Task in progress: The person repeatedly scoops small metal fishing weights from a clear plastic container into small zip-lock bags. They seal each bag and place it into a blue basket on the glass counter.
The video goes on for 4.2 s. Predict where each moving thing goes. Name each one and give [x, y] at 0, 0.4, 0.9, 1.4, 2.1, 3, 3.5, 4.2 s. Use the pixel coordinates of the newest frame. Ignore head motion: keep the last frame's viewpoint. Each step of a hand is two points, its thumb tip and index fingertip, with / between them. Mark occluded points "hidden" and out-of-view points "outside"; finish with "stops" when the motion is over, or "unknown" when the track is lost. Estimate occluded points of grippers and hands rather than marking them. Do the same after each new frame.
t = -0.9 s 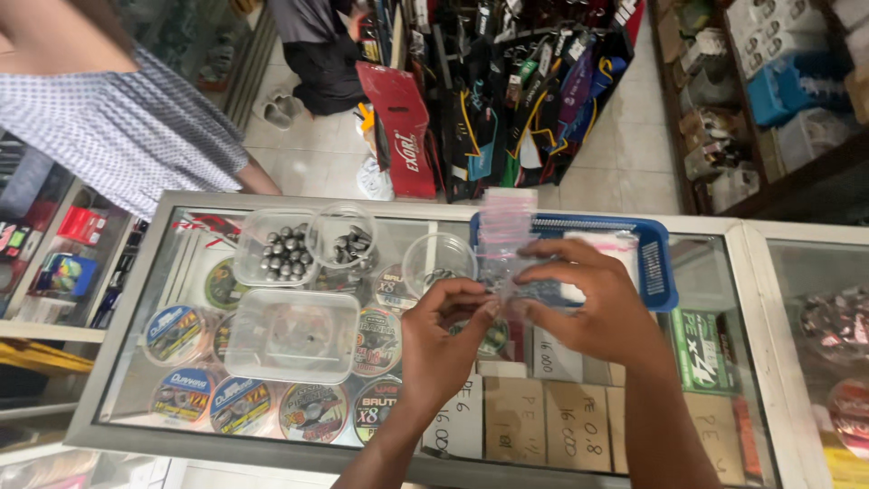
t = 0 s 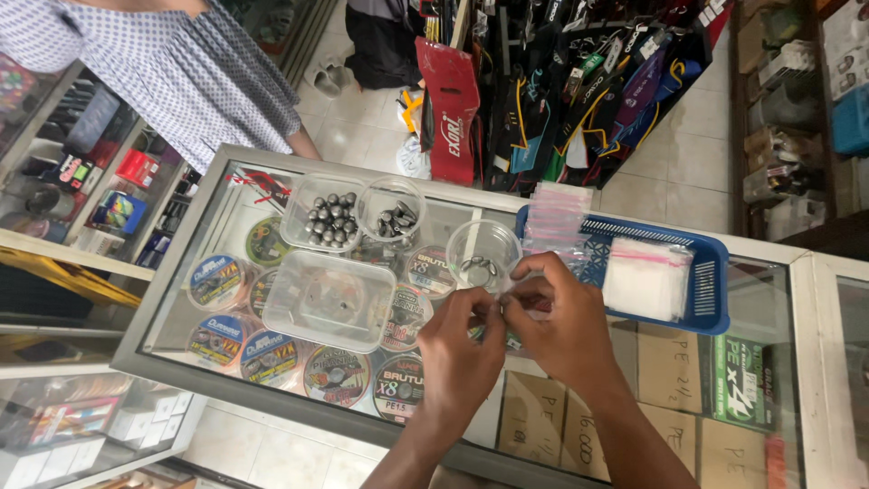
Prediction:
small clear zip-lock bag: [497, 302] [494, 301] [494, 301] [484, 298] [500, 326] [470, 335] [440, 328] [442, 327]
left hand: [490, 306]/[493, 312] [487, 305]/[482, 289] [487, 306]/[486, 301] [457, 297]/[468, 306] [507, 342]/[488, 273] [489, 333]/[470, 307] [481, 333]/[444, 312] [474, 333]/[437, 306]
right hand: [510, 304]/[513, 278] [511, 302]/[509, 301] [506, 301]/[498, 298] [504, 307]/[484, 295] [497, 337]/[490, 312] [475, 372]/[466, 361] [514, 296]/[497, 271] [474, 326]/[465, 289]

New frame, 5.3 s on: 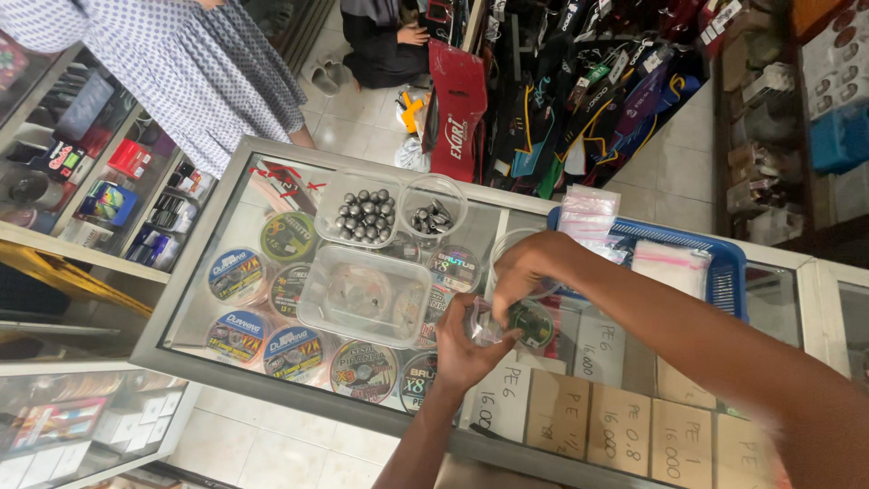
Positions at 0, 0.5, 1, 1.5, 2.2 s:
right hand: [501, 327]/[521, 306] [501, 329]/[528, 302] [483, 328]/[519, 301] [494, 290]/[507, 276] [495, 333]/[452, 308]

